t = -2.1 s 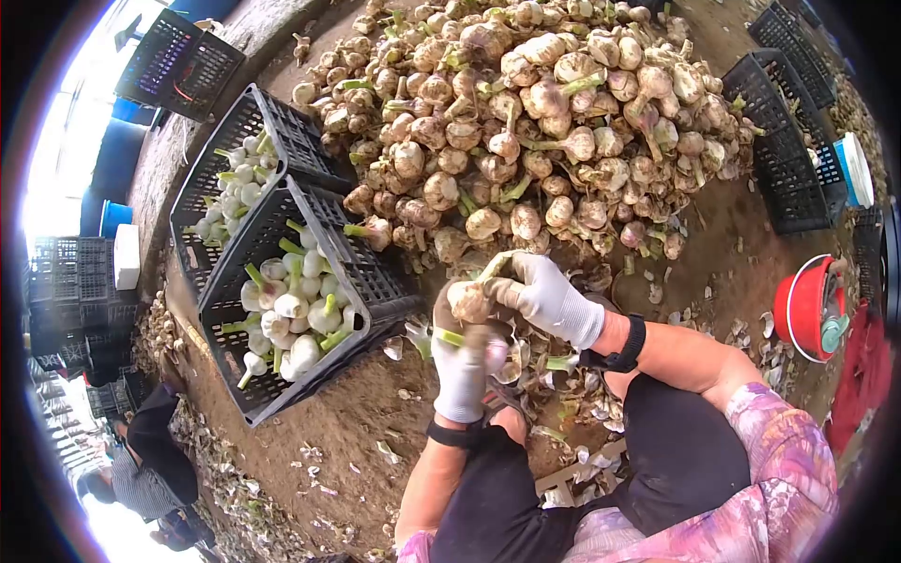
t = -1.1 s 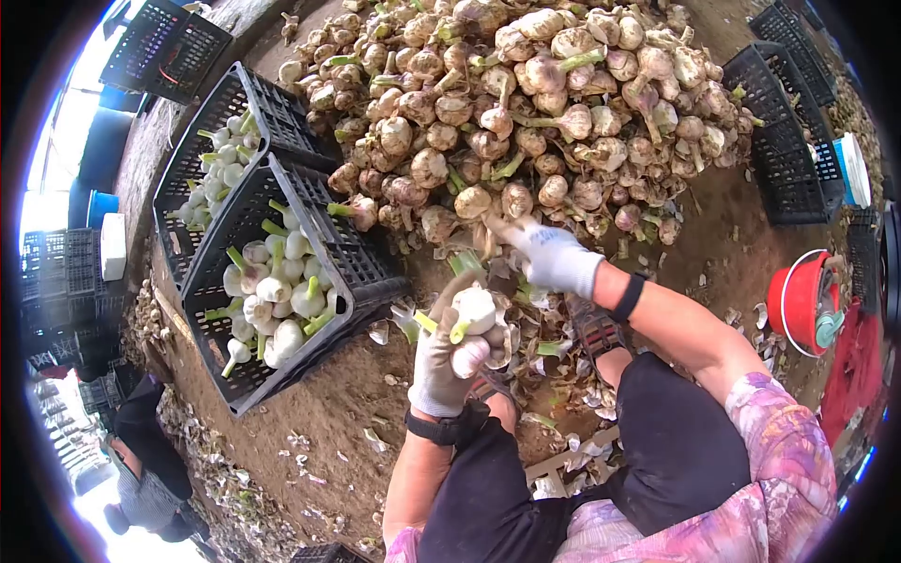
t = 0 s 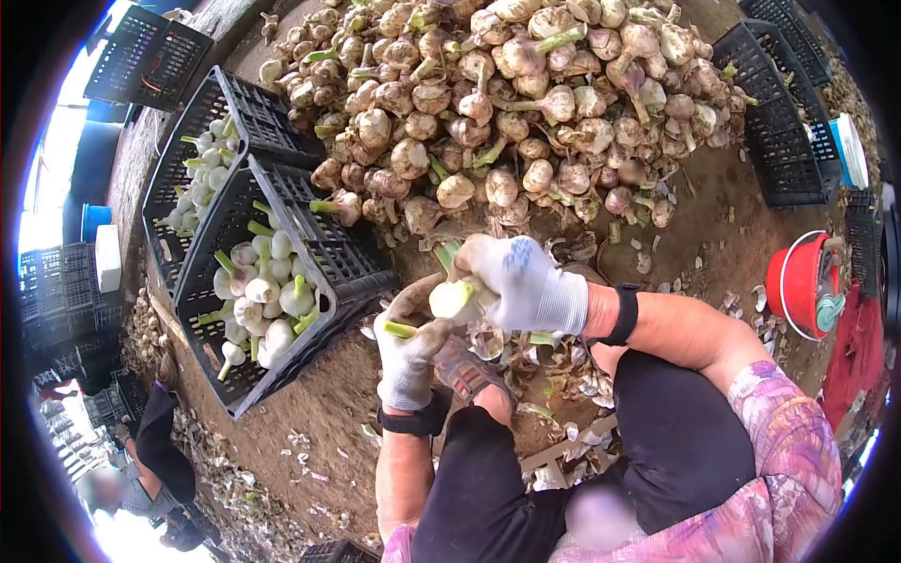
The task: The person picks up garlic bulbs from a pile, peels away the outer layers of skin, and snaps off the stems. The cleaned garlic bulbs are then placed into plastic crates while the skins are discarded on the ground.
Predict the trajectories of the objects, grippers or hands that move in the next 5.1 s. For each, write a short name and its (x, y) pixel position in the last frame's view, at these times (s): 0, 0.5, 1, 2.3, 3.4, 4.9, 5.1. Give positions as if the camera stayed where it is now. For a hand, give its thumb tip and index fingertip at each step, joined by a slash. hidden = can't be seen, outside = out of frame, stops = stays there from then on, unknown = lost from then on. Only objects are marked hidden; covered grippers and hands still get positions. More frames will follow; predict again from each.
garlic bulb with green stem: (453, 300) (472, 310) (463, 289) (389, 308) hidden hidden hidden
large garlic bulb with thick green stem: (421, 213) (421, 213) (421, 213) (421, 213) hidden (451, 290) (455, 286)
left hand: (446, 323)/(436, 279) (469, 330)/(455, 294) (450, 303)/(448, 287) (378, 311)/(401, 295) (432, 211)/(412, 192) (413, 286)/(446, 258) (463, 292)/(416, 250)
right hand: (466, 282)/(460, 267) (479, 264)/(479, 249) (467, 276)/(461, 275) (469, 266)/(461, 263) (507, 288)/(507, 291) (478, 262)/(467, 258) (476, 270)/(463, 262)

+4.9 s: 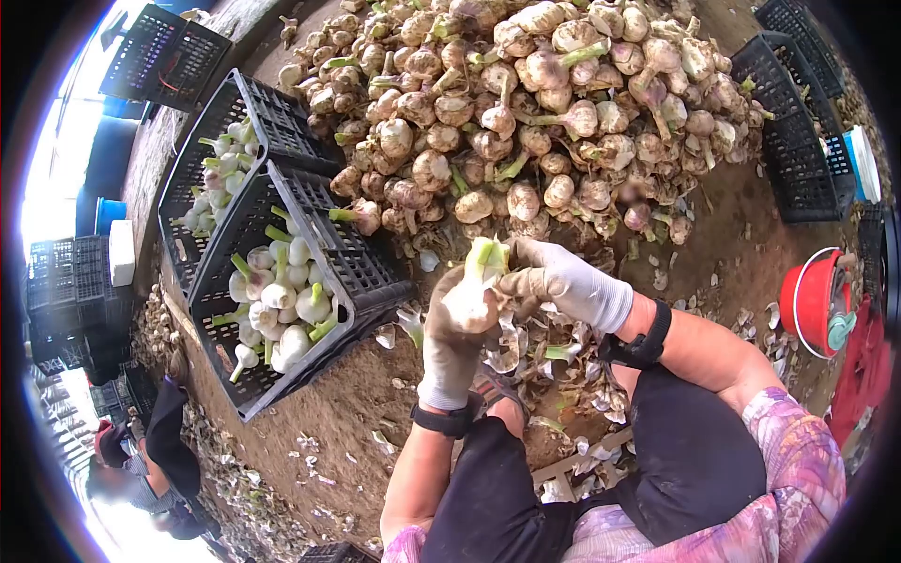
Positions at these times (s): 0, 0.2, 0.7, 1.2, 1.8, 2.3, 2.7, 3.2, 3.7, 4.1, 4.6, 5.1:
large garlic bulb with thick green stem: (470, 305) (474, 301) (475, 303) (484, 304) (456, 295) (495, 336) (489, 324) (520, 309) (474, 299) (494, 303) (480, 316) (450, 321)
left hand: (434, 301)/(467, 273) (484, 309)/(437, 264) (499, 309)/(439, 266) (435, 293)/(487, 278) (424, 312)/(464, 280) (458, 343)/(493, 309) (498, 345)/(493, 294) (527, 336)/(527, 317) (456, 330)/(447, 306) (471, 336)/(467, 311) (454, 343)/(453, 321) (442, 341)/(433, 324)
right hand: (500, 280)/(488, 274) (497, 287)/(483, 278) (504, 286)/(490, 284) (505, 275)/(501, 262) (513, 276)/(498, 282) (533, 261)/(536, 239) (513, 291)/(516, 283) (538, 232)/(520, 231) (526, 322)/(516, 279) (522, 272)/(523, 267) (502, 310)/(497, 299) (502, 307)/(484, 274)

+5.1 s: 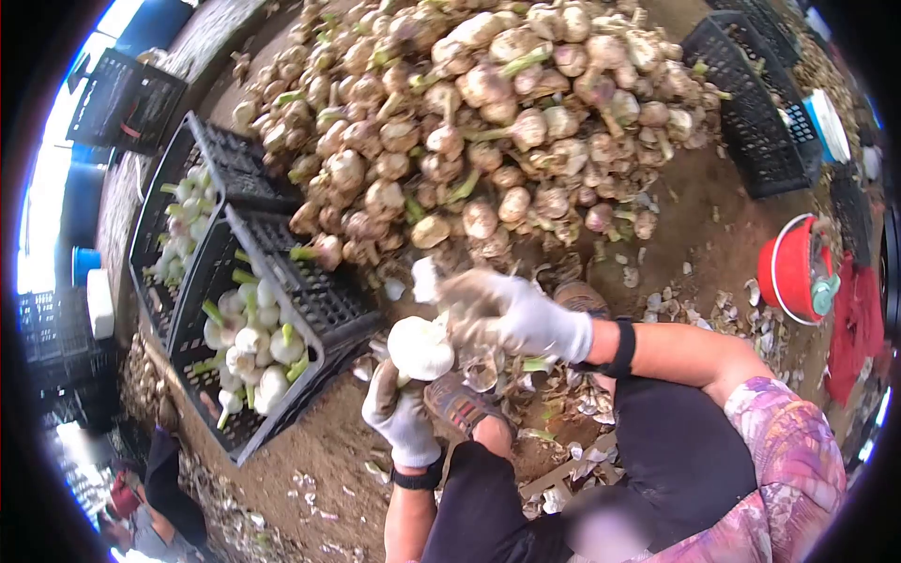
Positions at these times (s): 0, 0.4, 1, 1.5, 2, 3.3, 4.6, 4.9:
large garlic bulb with thick green stem: (421, 348) (275, 366) (252, 412) stops
large round garlic bulb with green stem: (479, 220) (479, 220) (479, 220) (450, 262) hidden (425, 325) (426, 326) (408, 309)
left hand: (412, 370)/(401, 355) (311, 394)/(311, 368) (390, 339)/(377, 309) (432, 311)/(445, 301) (487, 314)/(480, 298) (430, 336)/(422, 307) (377, 326)/(439, 307) (388, 324)/(407, 297)
right hand: (464, 332)/(442, 300) (470, 323)/(470, 313) (443, 379)/(430, 362) (459, 262)/(437, 231) (472, 309)/(446, 291) (433, 313)/(429, 304) (441, 295)/(433, 291) (440, 317)/(436, 311)

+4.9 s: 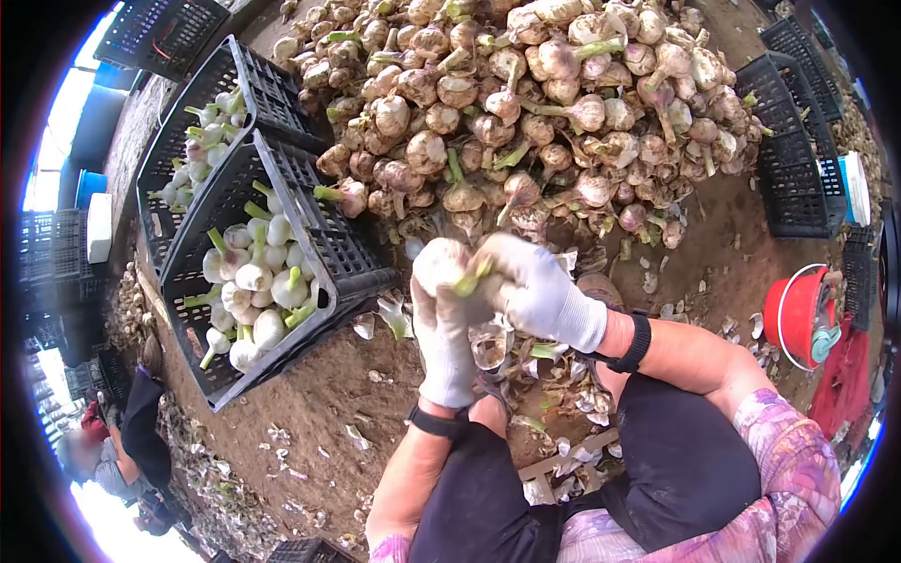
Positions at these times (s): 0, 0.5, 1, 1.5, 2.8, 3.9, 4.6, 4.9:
large round garlic bulb with green stem: (442, 266) (460, 301) (476, 338) (479, 339) (454, 318) (198, 328) hidden hidden
left hand: (421, 277)/(442, 253) (426, 293)/(461, 274) (451, 314)/(472, 304) (471, 314)/(475, 308) (422, 309)/(438, 272) (198, 355)/(216, 322) (479, 304)/(457, 277) (494, 305)/(467, 275)
right hand: (478, 280)/(473, 273) (497, 253)/(493, 246) (522, 333)/(511, 300) (505, 332)/(504, 320) (476, 338)/(474, 304) (547, 428)/(526, 412) (461, 276)/(468, 273) (478, 285)/(478, 286)

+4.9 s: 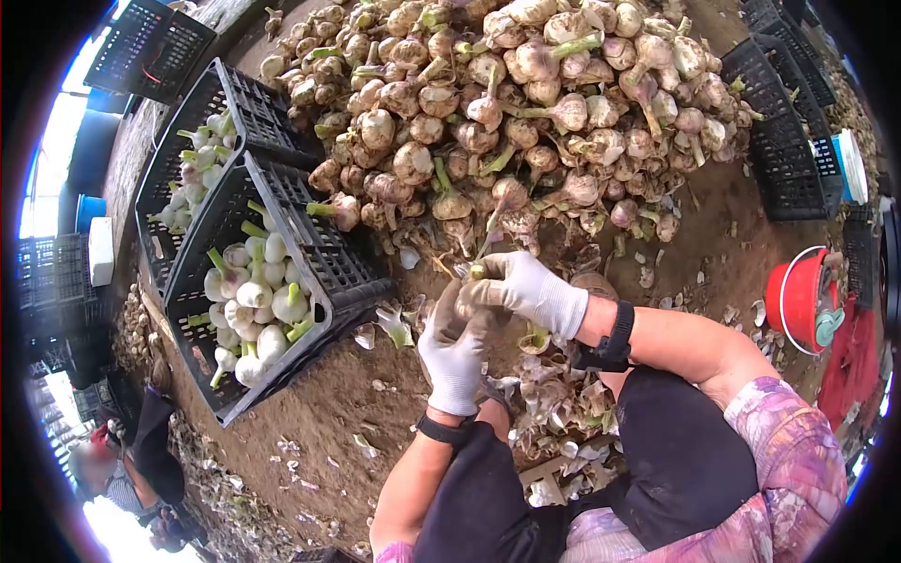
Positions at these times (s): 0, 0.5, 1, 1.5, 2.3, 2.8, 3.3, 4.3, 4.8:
small garlic bulb with thin stem: (469, 298) (475, 287) (480, 297) (454, 292) (448, 316) (464, 325) (457, 307) (468, 323) (471, 320)
left hand: (485, 310)/(458, 282) (491, 298)/(467, 267) (445, 304)/(479, 277) (437, 293)/(436, 273) (418, 297)/(452, 296) (432, 293)/(470, 306) (450, 314)/(449, 292) (468, 332)/(460, 301) (475, 334)/(460, 301)
right hand: (467, 292)/(469, 293) (483, 279)/(483, 275) (493, 286)/(488, 283) (469, 300)/(465, 299) (468, 347)/(468, 332) (480, 328)/(477, 331) (482, 340)/(483, 334) (490, 274)/(491, 262) (466, 320)/(458, 299)

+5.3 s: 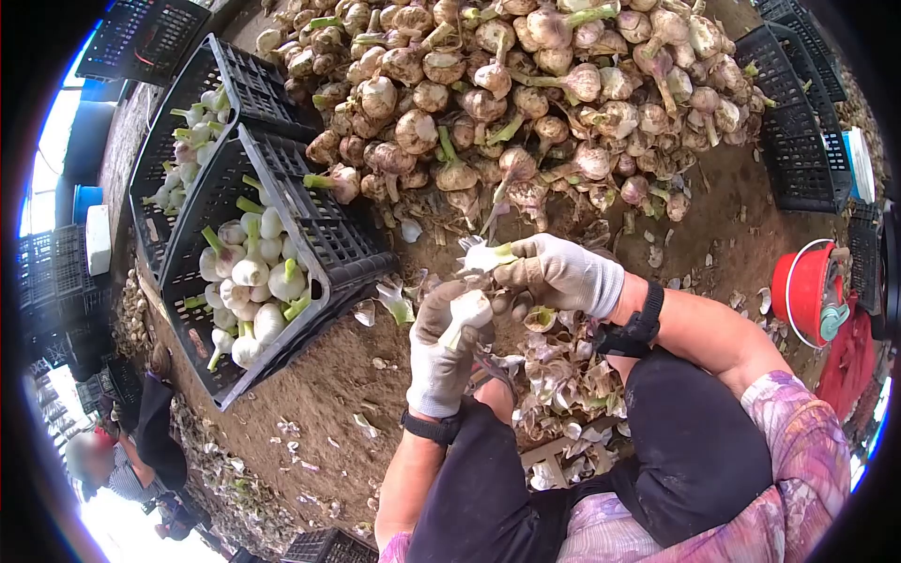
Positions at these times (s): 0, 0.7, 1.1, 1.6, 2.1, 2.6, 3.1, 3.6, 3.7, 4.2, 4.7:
small garlic bulb with thin stem: (472, 308) (475, 304) (449, 292) (447, 295) (449, 285) (429, 309) (421, 316) (461, 311) (478, 312) (482, 330) (467, 334)
small brownish garlic bulb: hidden hidden hidden hidden hidden hidden hidden (500, 205) (485, 248) (465, 286) (453, 289)
left hand: (475, 329)/(463, 282) (489, 313)/(453, 270) (441, 309)/(432, 272) (460, 300)/(430, 266) (451, 296)/(433, 263) (404, 298)/(418, 274) (410, 297)/(428, 293) (465, 281)/(439, 251) (486, 279)/(449, 239) (474, 292)/(457, 260) (444, 295)/(447, 258)
right hand: (498, 274)/(478, 273) (492, 265)/(493, 255) (489, 325)/(456, 306) (470, 280)/(461, 262) (472, 278)/(470, 263) (485, 275)/(482, 256) (482, 308)/(479, 302) (494, 198)/(494, 191) (484, 215)/(482, 220) (475, 261)/(474, 271) (465, 268)/(460, 270)

